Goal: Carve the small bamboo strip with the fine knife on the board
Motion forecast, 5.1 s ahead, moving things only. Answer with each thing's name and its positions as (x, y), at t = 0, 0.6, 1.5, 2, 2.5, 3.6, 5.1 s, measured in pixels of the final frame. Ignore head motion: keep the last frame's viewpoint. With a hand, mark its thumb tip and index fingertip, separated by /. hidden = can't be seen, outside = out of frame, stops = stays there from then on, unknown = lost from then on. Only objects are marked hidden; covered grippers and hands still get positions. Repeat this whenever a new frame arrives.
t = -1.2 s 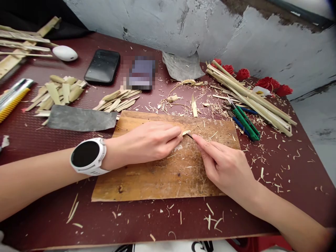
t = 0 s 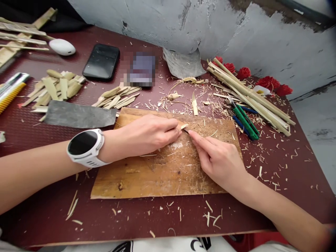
left hand: (176, 135)/(172, 137) (176, 134)/(172, 136) (177, 136)/(173, 134) (177, 136)/(172, 136) (175, 135)/(171, 137) (178, 130)/(168, 131) (178, 133)/(170, 133)

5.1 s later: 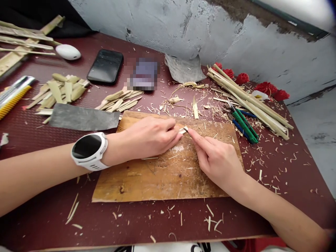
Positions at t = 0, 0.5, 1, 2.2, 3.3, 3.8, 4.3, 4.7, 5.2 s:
left hand: (180, 136)/(171, 136) (177, 138)/(172, 139) (177, 138)/(171, 140) (183, 136)/(172, 139) (181, 139)/(174, 141) (182, 137)/(175, 141) stops
right hand: (198, 144)/(188, 130) (199, 147)/(188, 132) (202, 151)/(190, 135) (202, 147)/(191, 133) (202, 149)/(190, 135) stops

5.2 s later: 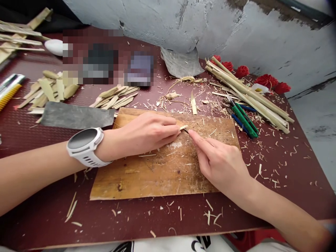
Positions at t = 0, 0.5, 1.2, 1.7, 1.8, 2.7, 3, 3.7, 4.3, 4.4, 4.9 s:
fine carving knife with wooden handle: (187, 131) (186, 131) (186, 130) (207, 142) (211, 143) (223, 144) (218, 141) (215, 148) (211, 160) (211, 159) (210, 158)
left hand: (180, 133)/(175, 137) (179, 134)/(173, 138) (180, 134)/(171, 139) (178, 130)/(168, 137) (178, 130)/(168, 137) (179, 133)/(173, 136) (178, 132)/(170, 135) (179, 132)/(170, 136) (175, 136)/(170, 141) stops
right hand: (201, 146)/(189, 131) (200, 146)/(189, 132) (200, 145)/(188, 131) (203, 144)/(198, 137) (205, 145)/(202, 139) (196, 143)/(196, 139) (192, 138)/(200, 139) (191, 141)/(199, 141) (190, 145)/(199, 152) stops

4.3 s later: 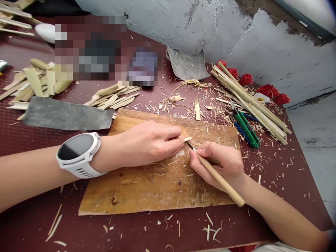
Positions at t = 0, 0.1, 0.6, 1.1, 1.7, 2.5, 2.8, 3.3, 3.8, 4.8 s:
fine carving knife with wooden handle: (216, 174) (216, 173) (215, 171) (216, 169) (223, 157) (219, 161) (221, 150) (222, 135) (211, 117) (217, 116)
left hand: (178, 145)/(172, 149) (178, 145)/(172, 148) (179, 145)/(172, 149) (180, 146)/(175, 147) (181, 145)/(173, 147) (181, 145)/(170, 147) (181, 143)/(172, 144) (184, 141)/(175, 139) (184, 142)/(178, 140) (182, 148)/(176, 142)
right hand: (193, 155)/(203, 164) (193, 155)/(204, 164) (193, 154)/(204, 163) (192, 152)/(205, 160) (192, 148)/(194, 146) (194, 150)/(190, 146) (193, 145)/(191, 141) (192, 142)/(194, 138) (185, 129)/(191, 136) (189, 129)/(197, 130)

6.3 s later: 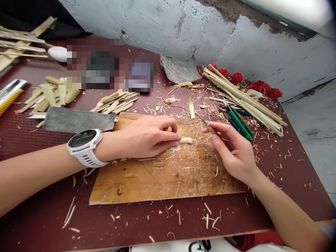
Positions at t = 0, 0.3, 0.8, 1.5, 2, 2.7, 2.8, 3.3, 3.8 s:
small bamboo strip: (185, 141) (177, 148) (176, 143) stops
fine carving knife with wooden handle: (213, 132) (195, 143) (182, 148) (184, 150) (188, 147) (191, 146) (192, 147) (181, 150) (178, 149)
left hand: (177, 144)/(178, 143) (172, 138)/(182, 144) (175, 155)/(189, 139) (175, 156)/(189, 140) (174, 156)/(189, 136) (176, 161)/(183, 142) (176, 161)/(188, 136) (175, 161)/(186, 137) (175, 159)/(190, 139)
right hand: (211, 138)/(208, 124) (204, 150)/(194, 141) (195, 156)/(183, 147) (193, 158)/(183, 148) (196, 156)/(186, 144) (199, 154)/(190, 143) (198, 154)/(191, 144) (196, 158)/(180, 148) (195, 160)/(179, 147)

